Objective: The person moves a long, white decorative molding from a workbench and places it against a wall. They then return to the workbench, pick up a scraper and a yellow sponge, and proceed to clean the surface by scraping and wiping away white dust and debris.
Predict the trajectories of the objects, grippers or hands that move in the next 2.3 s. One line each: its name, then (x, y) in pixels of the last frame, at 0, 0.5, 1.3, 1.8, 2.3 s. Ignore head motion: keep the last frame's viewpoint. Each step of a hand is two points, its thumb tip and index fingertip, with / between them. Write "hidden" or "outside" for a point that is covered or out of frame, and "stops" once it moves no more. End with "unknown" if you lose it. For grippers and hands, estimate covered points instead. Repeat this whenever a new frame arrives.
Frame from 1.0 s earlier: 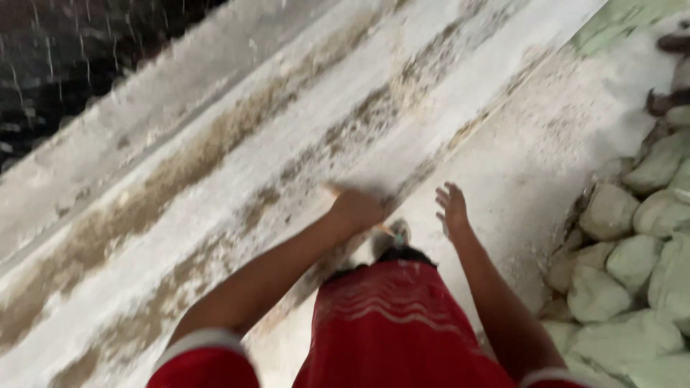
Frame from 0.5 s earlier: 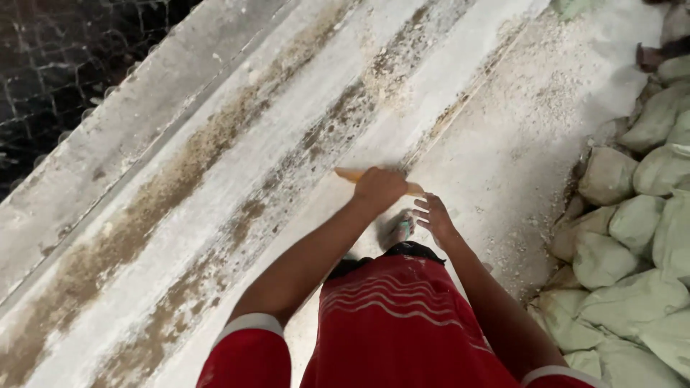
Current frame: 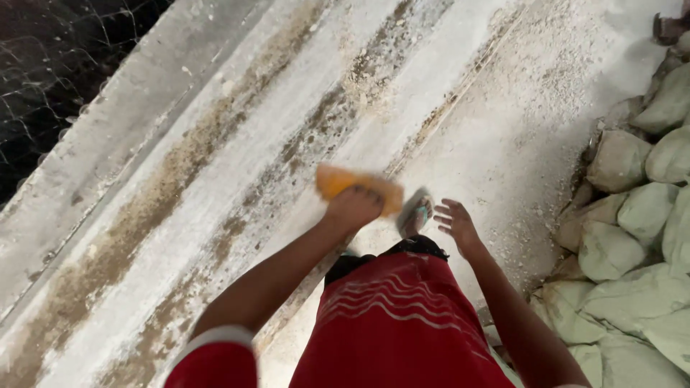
orange-yellow plastic scraper: (359, 189) (371, 185) (475, 62) (422, 104) (500, 17)
left hand: (372, 209)/(375, 203) (387, 200)/(394, 186) (491, 77)/(487, 78) (440, 116)/(440, 103) (517, 30)/(513, 33)
right hand: (452, 203)/(441, 201) (495, 151)/(478, 154) (507, 95)/(482, 108) (514, 56)/(500, 66) (553, 34)/(520, 52)

